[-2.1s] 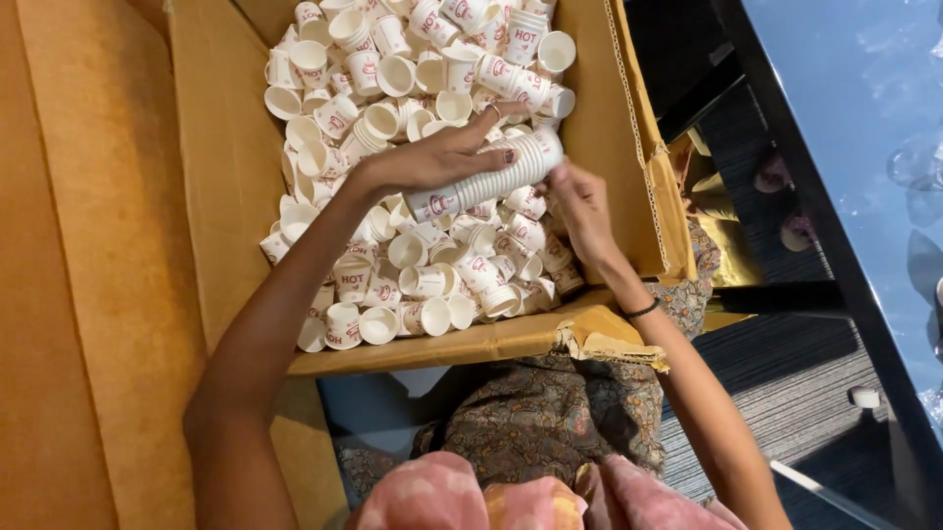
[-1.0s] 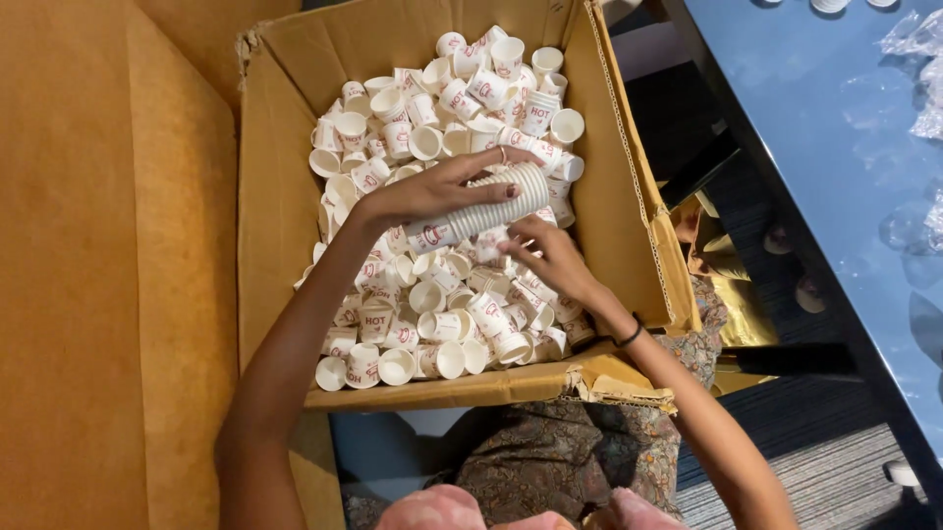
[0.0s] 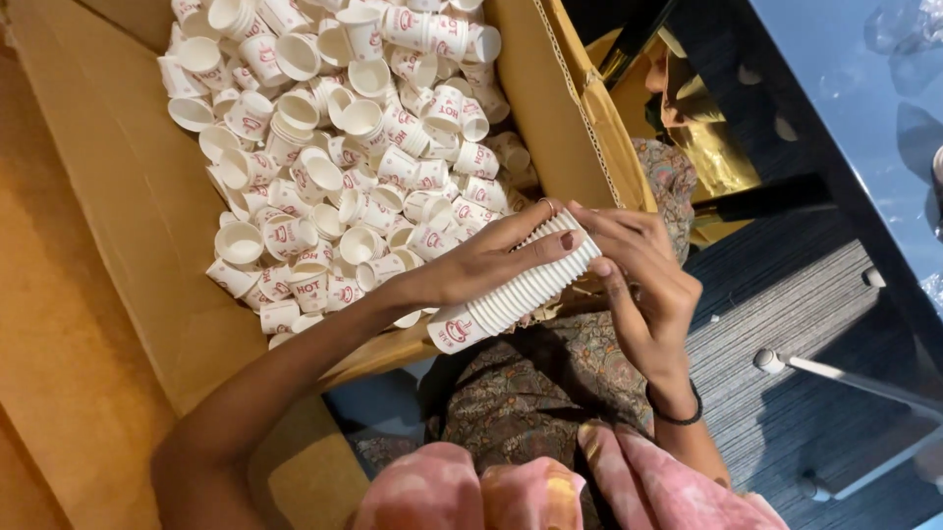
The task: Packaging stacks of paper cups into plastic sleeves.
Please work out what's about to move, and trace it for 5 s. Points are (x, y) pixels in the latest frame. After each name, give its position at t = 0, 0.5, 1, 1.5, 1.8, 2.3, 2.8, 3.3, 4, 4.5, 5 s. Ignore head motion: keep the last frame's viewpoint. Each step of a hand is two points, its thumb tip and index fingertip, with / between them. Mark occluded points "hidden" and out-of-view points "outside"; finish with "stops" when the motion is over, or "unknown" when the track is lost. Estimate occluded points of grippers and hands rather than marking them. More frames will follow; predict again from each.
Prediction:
tall stack of white paper cups: (516, 283) (535, 291) (543, 291) (536, 294) (537, 296) (538, 294) (540, 294) (539, 292) stops
left hand: (549, 247)/(551, 195) (587, 260)/(603, 253) (588, 267)/(598, 249) (583, 264)/(602, 232) (590, 272)/(602, 229) (590, 270)/(599, 249) (591, 276)/(603, 230) (584, 276)/(594, 221) (587, 272)/(604, 217) stops
right hand: (589, 263)/(577, 237) (618, 272)/(627, 254) (645, 256)/(655, 247) (601, 285)/(631, 254) (611, 272)/(634, 249) (604, 283)/(638, 247) (606, 272)/(640, 241) (583, 287)/(637, 237) (582, 291)/(640, 237) (576, 289)/(632, 231) (580, 282)/(639, 225)

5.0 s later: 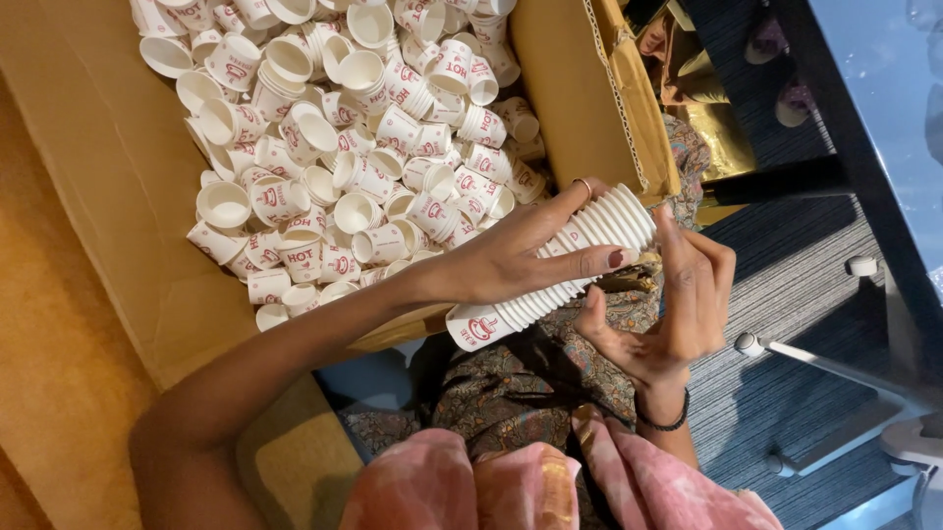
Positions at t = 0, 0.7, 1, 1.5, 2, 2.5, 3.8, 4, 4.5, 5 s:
tall stack of white paper cups: (551, 269) (549, 268) (547, 268) (547, 266) (548, 262) (551, 260) (544, 234) (516, 154) (328, 80) (366, 75)
left hand: (612, 258)/(623, 194) (606, 256)/(620, 187) (604, 256)/(618, 187) (608, 251)/(623, 186) (603, 247)/(619, 185) (601, 248)/(612, 176) (589, 212)/(599, 148) (523, 123)/(535, 61) outside/(349, 9) outside
right hand: (595, 270)/(667, 213) (576, 275)/(663, 218) (572, 278)/(661, 217) (561, 278)/(659, 217) (548, 289)/(662, 215) (551, 283)/(665, 214) (522, 288)/(649, 191) (545, 238)/(637, 158) (414, 219)/(428, 190) (434, 134)/(433, 100)

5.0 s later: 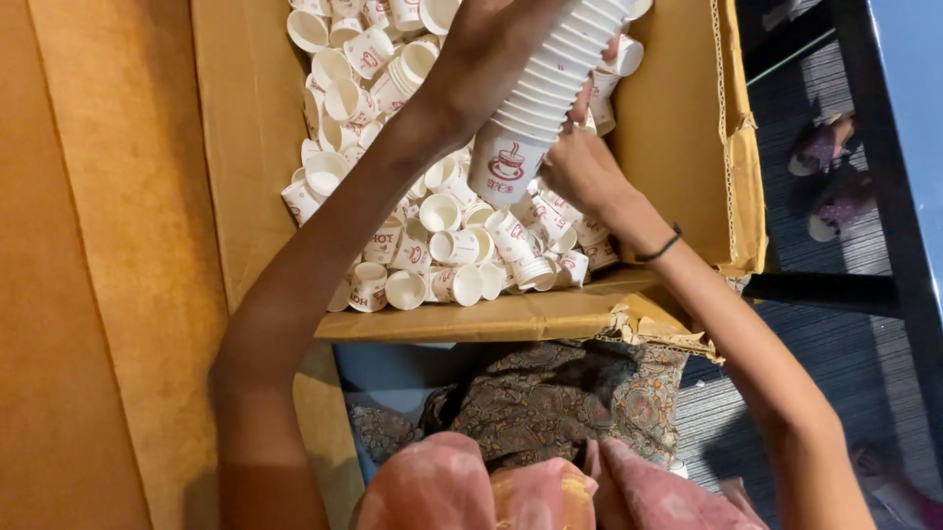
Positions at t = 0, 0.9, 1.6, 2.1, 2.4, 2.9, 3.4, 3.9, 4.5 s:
tall stack of white paper cups: (545, 91) (650, 202) (674, 233) (662, 203) (657, 174) (691, 271) (726, 304) (739, 360) (716, 350)
clear plastic sleeve: hidden hidden (888, 178) (797, 152) (824, 179) (849, 159) (779, 107) (683, 85) (675, 162)
left hand: outside/(598, 11) (721, 163)/(746, 127) (726, 199)/(731, 157) (725, 169)/(710, 136) (713, 128)/(697, 139) (689, 313)/(740, 238) (685, 97)/outside (676, 112)/(689, 28) (629, 169)/(672, 137)
right hand: (539, 154)/(547, 123) outside (937, 212)/outside (803, 212)/(836, 216) (878, 242)/(900, 256) (824, 305)/(698, 239) (757, 372)/(702, 240) (747, 354)/(740, 291) (834, 429)/(698, 286)

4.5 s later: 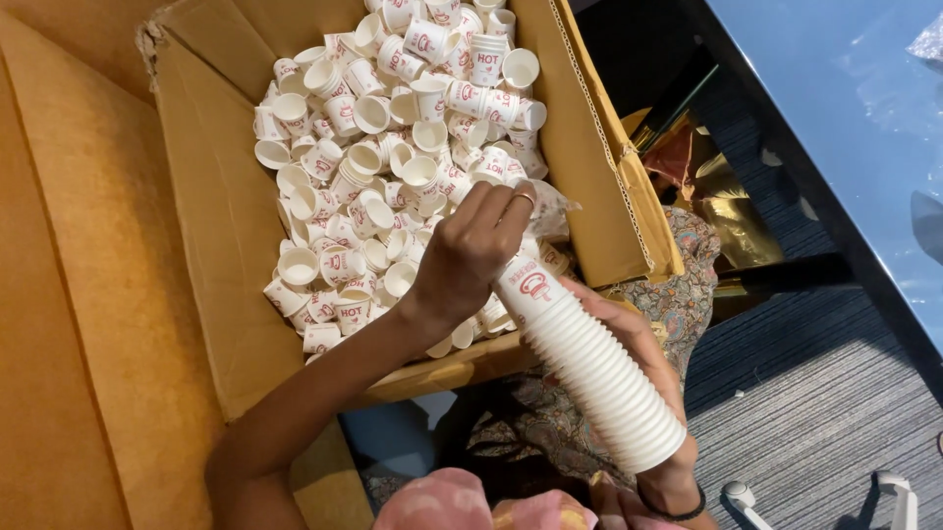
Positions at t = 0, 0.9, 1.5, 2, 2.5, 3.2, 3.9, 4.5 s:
tall stack of white paper cups: (589, 361) (631, 305) (621, 303) (624, 294) (629, 275) (534, 250) (556, 209) (582, 216)
clear plastic sleeve: (536, 209) (529, 123) (489, 201) (544, 205) (611, 250) (538, 250) (562, 219) (582, 216)
left hand: (504, 222)/(524, 191) (554, 226)/(580, 200) (579, 261)/(595, 242) (582, 261)/(588, 244) (566, 250)/(571, 229) (600, 306)/(611, 299) (556, 243)/(569, 187) (577, 291)/(605, 242)
right hand: (666, 408)/(583, 306) (673, 341)/(646, 260) (670, 335)/(628, 298) (654, 347)/(630, 287) (645, 321)/(667, 269) (580, 252)/(613, 190) (592, 268)/(607, 233) (592, 271)/(608, 255)

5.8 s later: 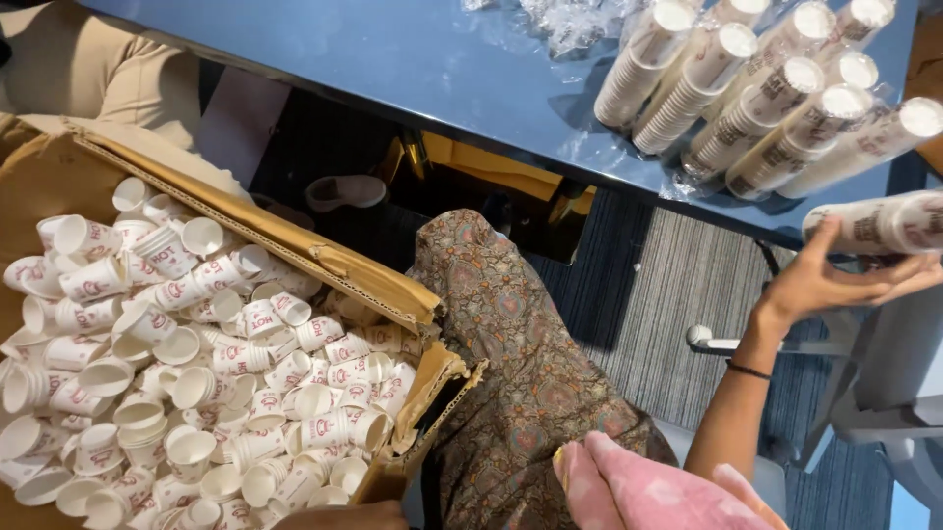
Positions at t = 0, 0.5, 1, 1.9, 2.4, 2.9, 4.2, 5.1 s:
short stack of white paper cups: hidden hidden hidden hidden (198, 373) (226, 367) (229, 344) (203, 350)

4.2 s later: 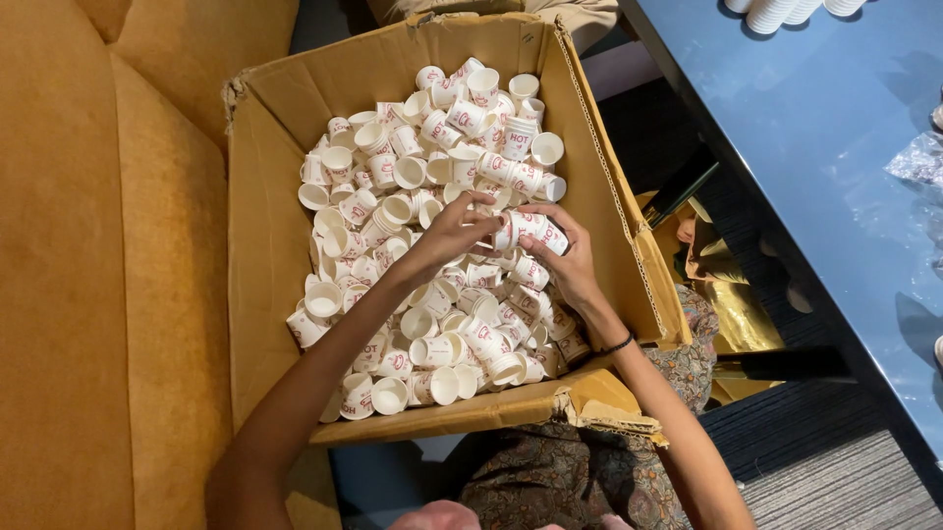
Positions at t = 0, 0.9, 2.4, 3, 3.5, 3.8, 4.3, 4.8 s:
short stack of white paper cups: (530, 233) (512, 220) (483, 229) (483, 240) (487, 243) (479, 221) (503, 213) (501, 214)
left hand: (498, 219)/(488, 199) (497, 222)/(495, 206) (486, 239)/(472, 217) (488, 250)/(481, 225) (492, 255)/(478, 229) (485, 225)/(466, 198) (497, 233)/(484, 194) (498, 236)/(491, 191)
right hand: (520, 243)/(523, 213) (529, 223)/(523, 203) (502, 248)/(506, 212) (515, 257)/(513, 218) (492, 278)/(488, 250) (489, 251)/(509, 206) (523, 229)/(548, 191) (518, 229)/(544, 193)

